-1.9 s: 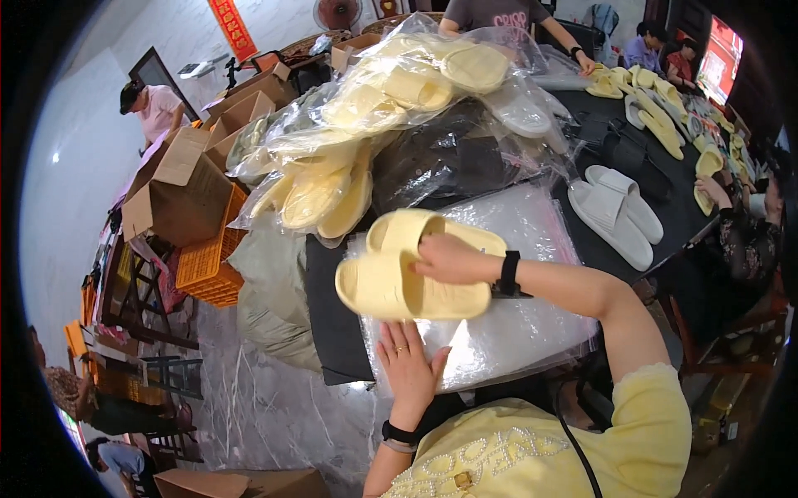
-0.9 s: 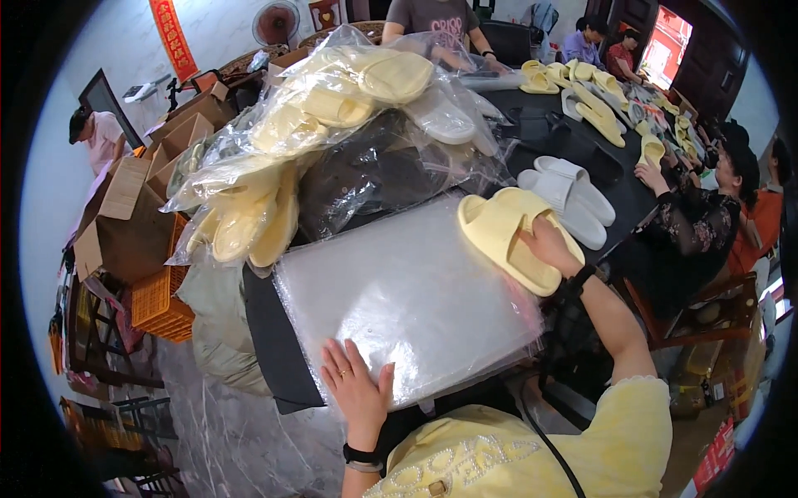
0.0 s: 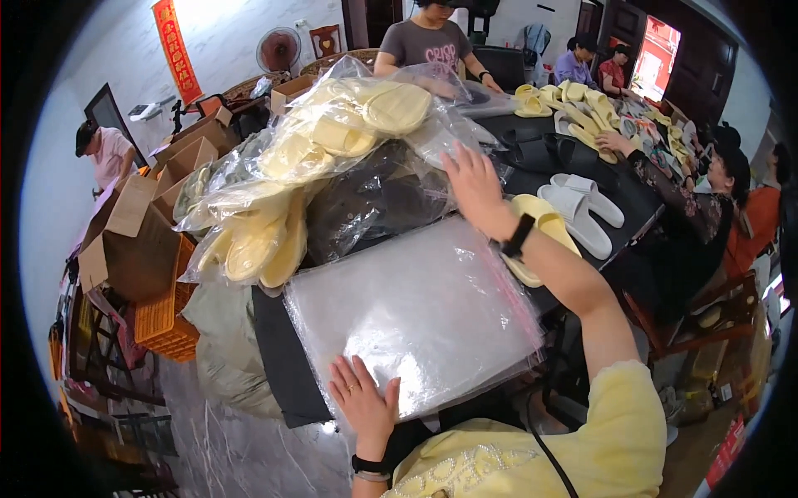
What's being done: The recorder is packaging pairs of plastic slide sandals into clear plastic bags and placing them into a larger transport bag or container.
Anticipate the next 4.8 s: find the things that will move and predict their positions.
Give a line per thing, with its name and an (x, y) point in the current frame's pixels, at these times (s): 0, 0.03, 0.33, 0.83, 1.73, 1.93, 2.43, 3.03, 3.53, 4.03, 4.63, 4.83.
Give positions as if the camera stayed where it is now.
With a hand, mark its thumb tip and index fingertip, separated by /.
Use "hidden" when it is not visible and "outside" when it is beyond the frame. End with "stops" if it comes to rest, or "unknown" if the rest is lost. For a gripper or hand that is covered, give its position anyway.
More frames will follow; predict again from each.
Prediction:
pair of light grey slide sandals: (446, 137) (446, 137) (446, 136) (500, 143) (404, 315) (404, 310) (405, 308) (406, 312) (408, 314) (406, 322) (402, 323) (397, 324)
clear plastic bag: (449, 141) (449, 141) (447, 140) (511, 161) (411, 316) (411, 313) (413, 315) (414, 317) (416, 315) (414, 323) stops
left hand: (395, 382)/(351, 361) (395, 382)/(352, 361) (396, 382)/(353, 361) (396, 379)/(354, 358) (394, 391)/(378, 374) (374, 402)/(360, 389) (338, 396)/(341, 398) (344, 400)/(345, 401) (343, 404)/(346, 404) (346, 412)/(342, 408) (376, 394)/(334, 374) (377, 393)/(335, 374)
right hand: (455, 183)/(443, 159) (455, 175)/(443, 154) (458, 157)/(447, 141) (565, 121)/(576, 104) (498, 241)/(487, 243) (500, 251)/(490, 258) (482, 271)/(478, 274) (488, 261)/(483, 264) (481, 264)/(475, 255) (496, 264)/(492, 255) (478, 302)/(464, 296) (443, 317)/(423, 296)

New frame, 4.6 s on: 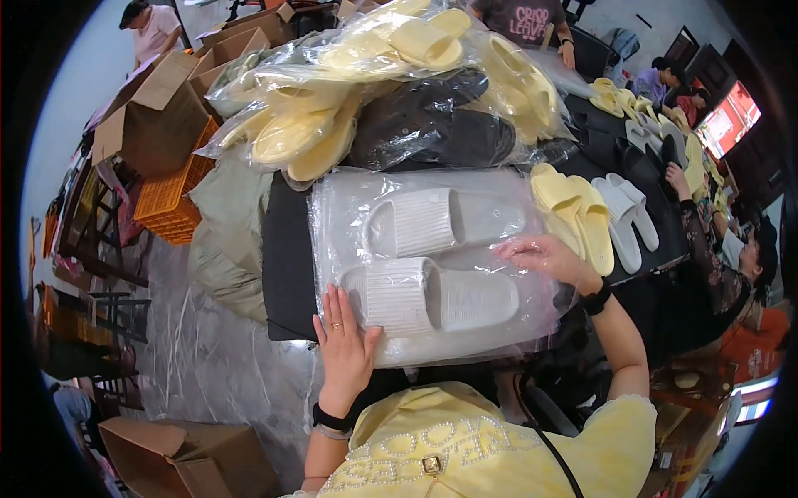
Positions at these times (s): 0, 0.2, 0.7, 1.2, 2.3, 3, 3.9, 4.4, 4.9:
pair of light grey slide sandals: (436, 259) (429, 259) (423, 254) (601, 240) (427, 264) (578, 225) (586, 221) stops
pair of black slide sandals: (430, 127) (430, 127) (430, 127) (430, 127) (430, 127) (430, 127) (430, 127) (476, 138) (419, 236)
clear plastic bag: (430, 124) (430, 124) (430, 124) (430, 124) (430, 124) (430, 124) (430, 124) (463, 133) (416, 228)
left hand: (377, 327)/(339, 293) (378, 326)/(340, 292) (385, 326)/(344, 294) (395, 329)/(350, 296) (399, 335)/(370, 306) (400, 332)/(365, 297) (404, 332)/(368, 299) (403, 332)/(368, 298) (399, 336)/(367, 300)
right hand: (517, 265)/(503, 254) (475, 268)/(462, 238) (449, 265)/(434, 250) (611, 241)/(610, 232) (448, 263)/(442, 247) (588, 225)/(591, 218) (499, 140)/(513, 128) (580, 152)/(569, 144) (454, 405)/(438, 388)

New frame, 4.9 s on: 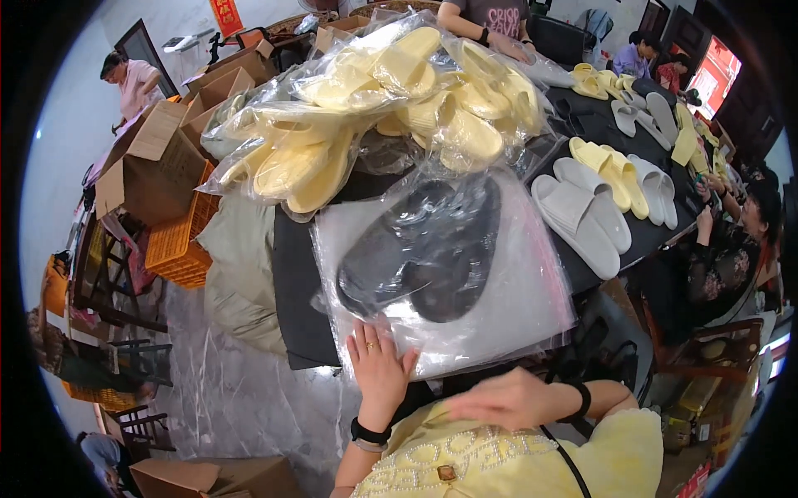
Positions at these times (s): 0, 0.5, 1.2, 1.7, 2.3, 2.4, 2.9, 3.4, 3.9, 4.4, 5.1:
pair of black slide sandals: (421, 249) (421, 249) (414, 255) (453, 241) (439, 265) (441, 266) (434, 275) (428, 273) (473, 267) (618, 170) (418, 314)
clear plastic bag: (418, 243) (418, 243) (408, 244) (451, 230) (446, 265) (446, 268) (443, 275) (443, 275) (444, 275) (442, 272) (451, 260)
left hand: (415, 352)/(379, 321) (377, 338)/(359, 320) (370, 332)/(365, 323) (336, 309)/(340, 303) (353, 339)/(346, 347) (357, 338)/(351, 344) (356, 338)/(350, 339) (368, 344)/(341, 317) (414, 340)/(361, 307) (430, 344)/(369, 306) (397, 342)/(378, 318)
right hand: (474, 410)/(455, 396) (492, 180)/(496, 165) (466, 170)/(469, 178) (565, 126)/(540, 125) (534, 253)/(533, 245) (529, 254)/(533, 246) (482, 277)/(469, 253) (445, 282)/(429, 257) (498, 261)/(486, 253) (647, 183)/(642, 157) (434, 316)/(445, 308)

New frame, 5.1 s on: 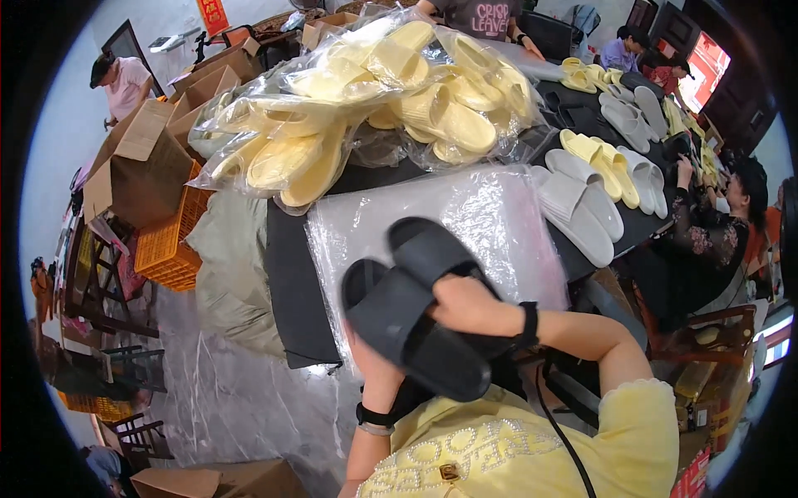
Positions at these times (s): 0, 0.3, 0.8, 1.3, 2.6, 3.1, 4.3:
pair of black slide sandals: (418, 305) (518, 247) (394, 275) (394, 276) (394, 276) (394, 279) (545, 195)
left hand: (396, 334)/(376, 310) (398, 319)/(369, 293) (405, 325)/(388, 298) (401, 327)/(375, 301) (397, 327)/(364, 300) (409, 328)/(394, 303) (400, 325)/(367, 298)
right hand: (434, 306)/(444, 298) (526, 236)/(535, 230) (391, 279)/(399, 252) (581, 266)/(565, 262) (567, 270)/(567, 268) (397, 292)/(406, 260) (560, 204)/(560, 193)

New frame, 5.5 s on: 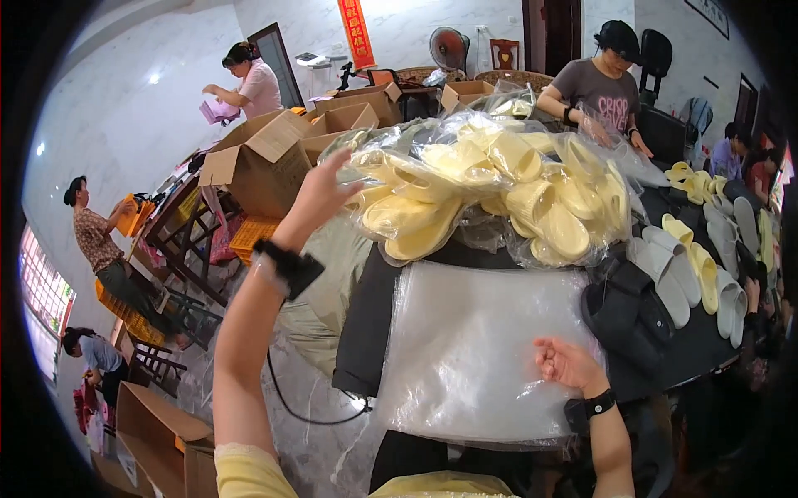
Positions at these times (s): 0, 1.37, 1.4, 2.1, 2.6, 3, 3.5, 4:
pair of yellow slide sandals: (405, 177) (496, 351) (499, 351) (498, 356) stops
clear plastic bag with white label: (397, 174) (503, 355) (505, 355) stops
left hand: (360, 187)/(355, 151) (426, 309)/(422, 320) (427, 314)/(424, 322) (400, 387)/(392, 381) (422, 390)/(403, 354) (445, 390)/(419, 355) stops
right hand: (558, 340)/(538, 345) (557, 342)/(561, 327) (555, 345)/(561, 328) (556, 351)/(563, 332) (579, 325)/(546, 333) (586, 330)/(581, 315) (579, 329)/(583, 312) (574, 298)/(580, 275)

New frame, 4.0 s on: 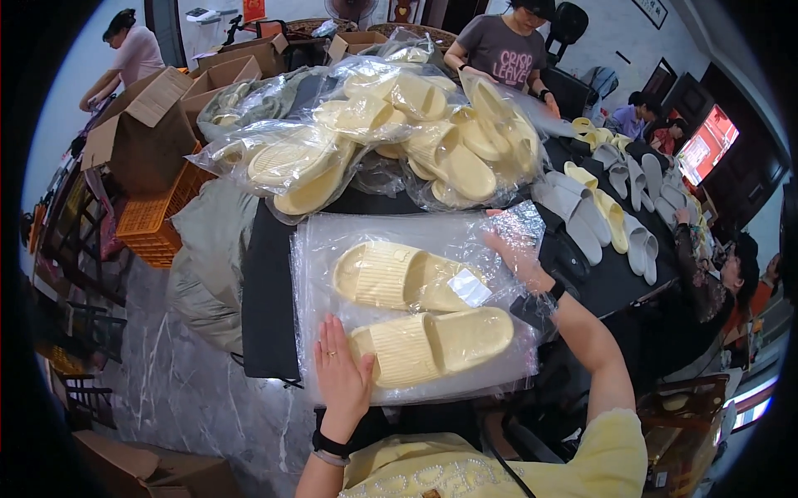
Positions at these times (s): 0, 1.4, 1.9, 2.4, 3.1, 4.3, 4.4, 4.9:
pair of yellow slide sandals: (420, 314) (418, 313) (415, 311) (415, 311) (574, 294) (472, 299) stops
left hand: (374, 353)/(334, 321) (375, 354)/(339, 321) (374, 353)/(341, 320) (376, 353)/(338, 320) (401, 361)/(356, 319) (357, 378)/(338, 335) (324, 327)/(313, 290) (315, 229)/(309, 231)
right hand: (485, 238)/(488, 215) (485, 217)/(489, 215) (493, 283)/(489, 264) (443, 321)/(423, 301) (595, 293)/(597, 276) (477, 301)/(483, 279) stops

